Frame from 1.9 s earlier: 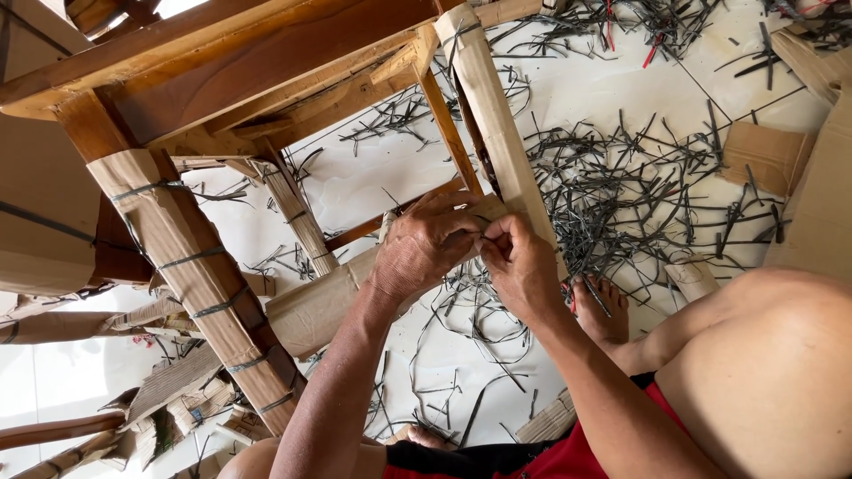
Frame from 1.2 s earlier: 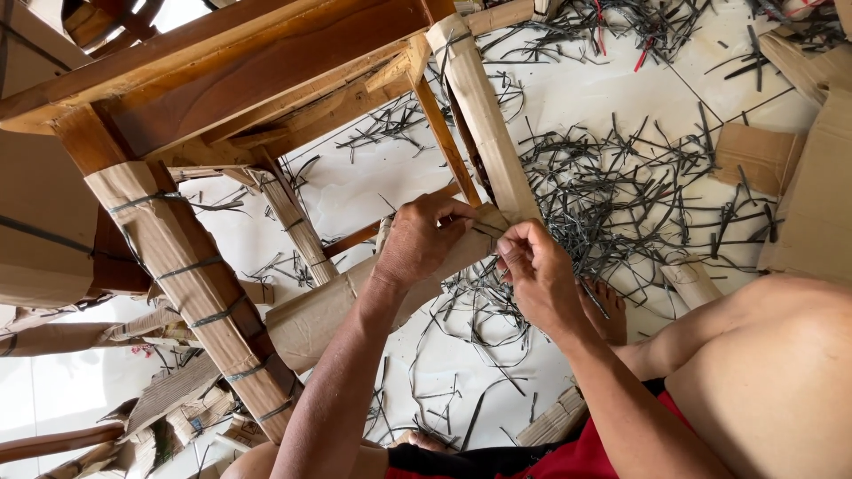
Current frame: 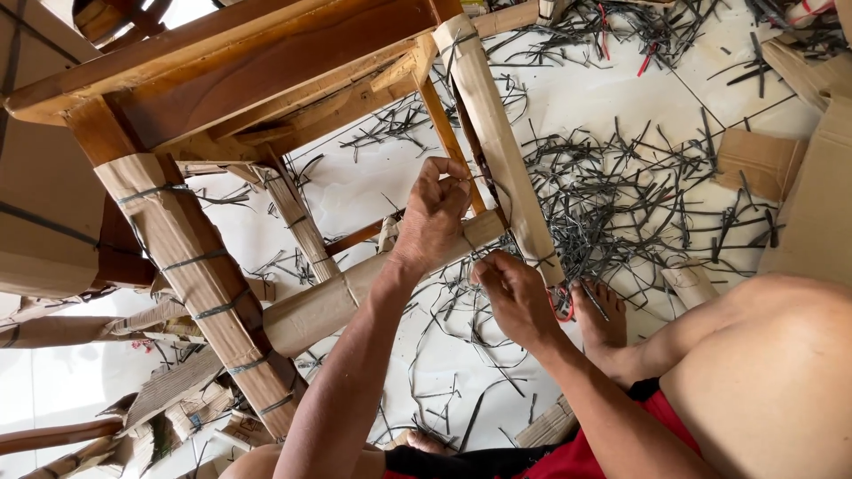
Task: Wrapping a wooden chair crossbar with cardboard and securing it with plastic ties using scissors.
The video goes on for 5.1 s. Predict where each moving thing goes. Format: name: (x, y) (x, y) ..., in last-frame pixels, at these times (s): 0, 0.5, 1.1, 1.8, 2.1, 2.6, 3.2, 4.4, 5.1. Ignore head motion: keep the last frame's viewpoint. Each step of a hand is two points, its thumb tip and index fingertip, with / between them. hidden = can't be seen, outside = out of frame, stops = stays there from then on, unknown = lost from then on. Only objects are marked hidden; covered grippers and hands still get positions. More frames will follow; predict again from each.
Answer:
dark plastic tie strip: (470, 242) (488, 228) (502, 226) (491, 235) (480, 250) (487, 258) (482, 261) (476, 258) (475, 256)
left hand: (462, 189)/(464, 177) (479, 199)/(491, 192) (495, 205)/(504, 185) (459, 240)/(448, 232) (480, 260)/(470, 264) (481, 265)/(501, 265) (501, 277)/(511, 280) (480, 267)/(485, 264) (474, 273)/(471, 272)
right hand: (485, 266)/(475, 277) (503, 227)/(495, 252) (502, 243)/(501, 268) (518, 212)/(517, 230) (498, 191)/(497, 213) (530, 233)/(525, 260) (507, 260)/(501, 260) (504, 280)/(474, 258) (497, 262)/(483, 259)

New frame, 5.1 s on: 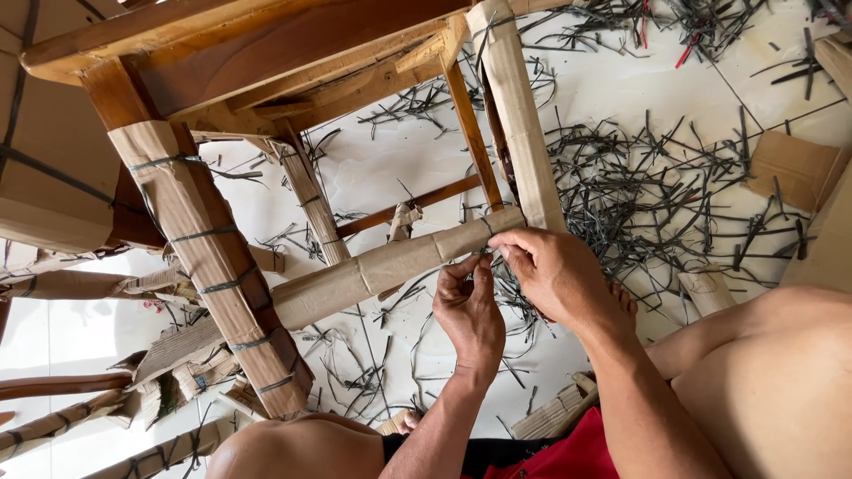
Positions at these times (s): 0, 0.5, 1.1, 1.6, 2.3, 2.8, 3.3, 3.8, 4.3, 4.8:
red-handled scissors: (540, 297) (540, 297) (540, 297) (540, 297) (540, 297) (540, 297) (540, 297) (554, 289) (561, 285) (539, 295)
dark plastic tie strip: (489, 245) (486, 244) (492, 243) (492, 245) (495, 244) (488, 246) (488, 248) (498, 228) stops
left hand: (486, 261)/(482, 260) (491, 273)/(468, 266) (493, 272)/(472, 260) (496, 267)/(472, 261) (489, 263)/(470, 259) (482, 267)/(490, 266) (483, 269)/(489, 268) (456, 294)/(447, 283) (472, 320)/(465, 306) (493, 258)/(499, 261)
right hand: (510, 253)/(497, 248) (492, 266)/(493, 260) (512, 263)/(498, 248) (508, 264)/(498, 258) (518, 229)/(514, 224) (509, 208)/(501, 205) (491, 190)/(485, 187) (532, 297)/(510, 303) (559, 307)/(580, 292) (525, 337)/(535, 321)

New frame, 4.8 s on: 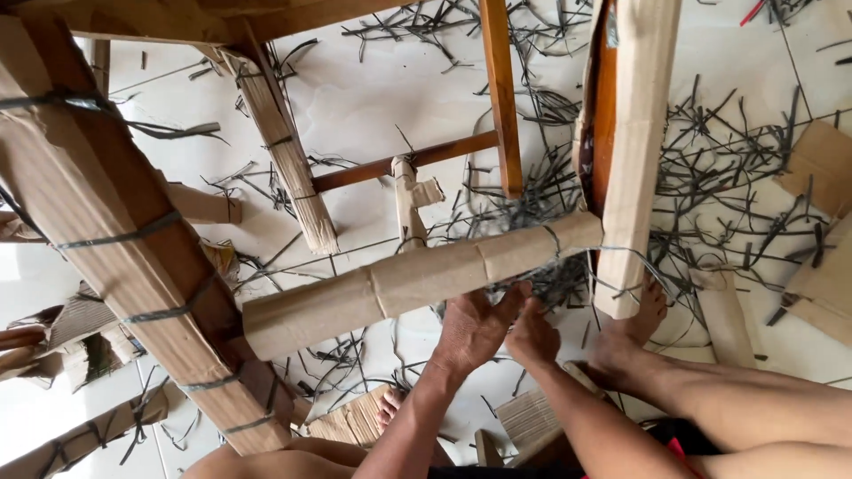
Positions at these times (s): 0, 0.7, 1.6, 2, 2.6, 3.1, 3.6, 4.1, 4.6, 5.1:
red-handled scissors: (535, 280) (500, 302) (518, 314) (550, 356) (628, 369) (598, 344) (596, 352) (667, 417) (606, 401) (621, 357)
dark plastic tie strip: (552, 243) (552, 243) (552, 243) (536, 273) (557, 289) (555, 291) (554, 292) (544, 281) stops
left hand: (527, 271)/(528, 269) (388, 399)/(382, 398) (498, 359)/(484, 364) (522, 318)/(500, 277) (533, 325)/(535, 325) (525, 339)/(535, 335) (560, 356)/(558, 354) (505, 332)/(504, 343) (482, 314)/(480, 328) (452, 318)/(450, 317)
right hand: (516, 326)/(528, 309) (495, 301)/(494, 324) (499, 315)/(509, 327) (552, 357)/(536, 362) (642, 401)/(623, 421) (596, 371)/(590, 389) (593, 378)/(583, 392) (708, 458)/(644, 445) (617, 450)/(626, 441) (638, 421)/(667, 402)

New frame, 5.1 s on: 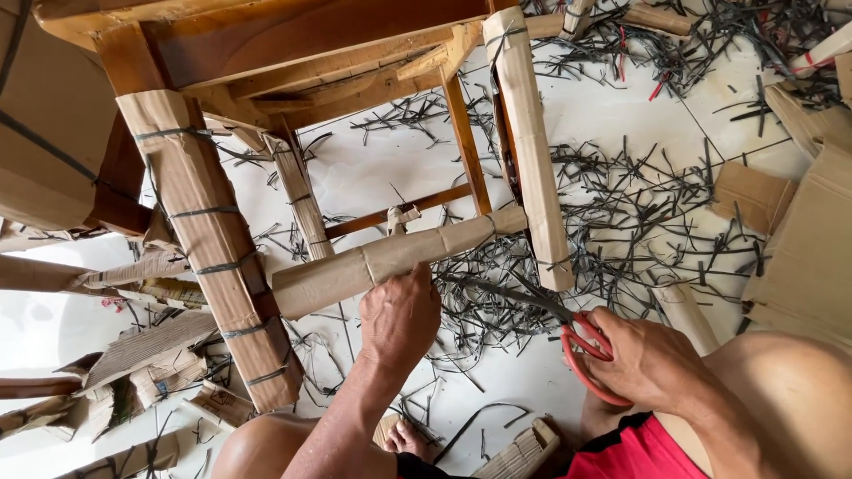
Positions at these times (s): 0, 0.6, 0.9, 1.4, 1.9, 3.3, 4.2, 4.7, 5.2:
red-handled scissors: (562, 317) (541, 319) (543, 316) (518, 313) (573, 265) (534, 286) (541, 279) (571, 276) (575, 276)
dark plastic tie strip: (477, 247) (491, 226) stops
left hand: (421, 282)/(420, 283) (493, 325)/(477, 290) (509, 329)/(512, 327) (513, 327)/(518, 319) (469, 341)/(470, 353) (534, 341)/(538, 305) (530, 327)/(493, 270) (497, 256)/(482, 243) (495, 241)/(503, 244)
right hand: (576, 361)/(597, 345) (557, 360)/(576, 320) (548, 348)/(568, 315) (537, 307)/(539, 263) (584, 266)/(577, 272) (536, 309)/(535, 291) (556, 307)/(554, 270) (571, 333)/(575, 259) (573, 307)/(562, 261)

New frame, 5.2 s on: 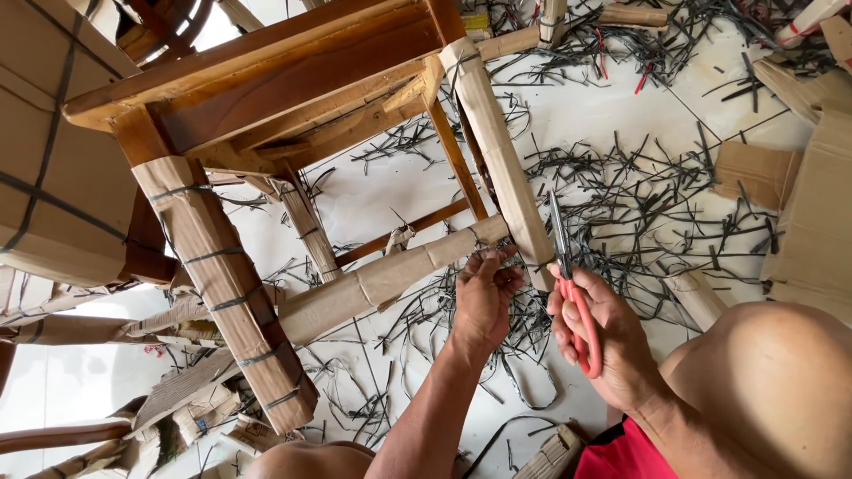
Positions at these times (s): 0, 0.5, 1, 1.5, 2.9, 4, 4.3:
red-handled scissors: (567, 282) (524, 324) (510, 304) (512, 364) (498, 419) stops
dark plastic tie strip: (478, 245) (466, 257) (465, 255) (477, 241) stops
dark plastic tie strip: hidden hidden hidden (420, 298) (428, 275) (406, 291) (401, 309)
left hand: (491, 254)/(499, 256) (458, 286)/(469, 296) (461, 286)/(473, 300) (411, 300)/(422, 292) (427, 284)/(440, 287) (347, 278)/(356, 256) (368, 300)/(357, 262)
right hand: (564, 313)/(553, 268) (528, 345)/(511, 328) (511, 317)/(499, 303) (495, 377)/(504, 371) (438, 311)/(423, 303) (435, 333)/(429, 338) (431, 341)/(426, 351)

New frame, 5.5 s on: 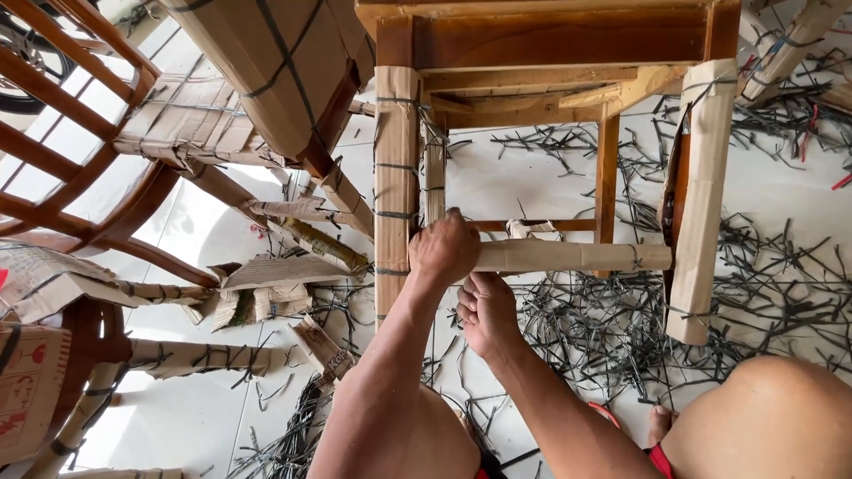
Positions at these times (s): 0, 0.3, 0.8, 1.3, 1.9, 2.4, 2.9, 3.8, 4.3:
dark plastic tie strip: (471, 263) (475, 248) (465, 266) (471, 267) (457, 265) (455, 277) (454, 277) (420, 271) (415, 275)
left hand: (468, 231)/(459, 228) (471, 230)/(477, 224) (466, 232)/(471, 216) (473, 226)/(469, 233) (446, 273)/(463, 288) (442, 272)/(450, 292) (440, 286)/(441, 273) (423, 286)/(430, 286) (418, 283)/(418, 286)
right hand: (473, 262)/(481, 278) (471, 266)/(467, 280) (468, 274)/(458, 282) (476, 280)/(461, 286) (458, 321)/(454, 337) (476, 278)/(469, 285) (470, 264)/(465, 265) (432, 301)/(413, 254) (430, 302)/(411, 266)

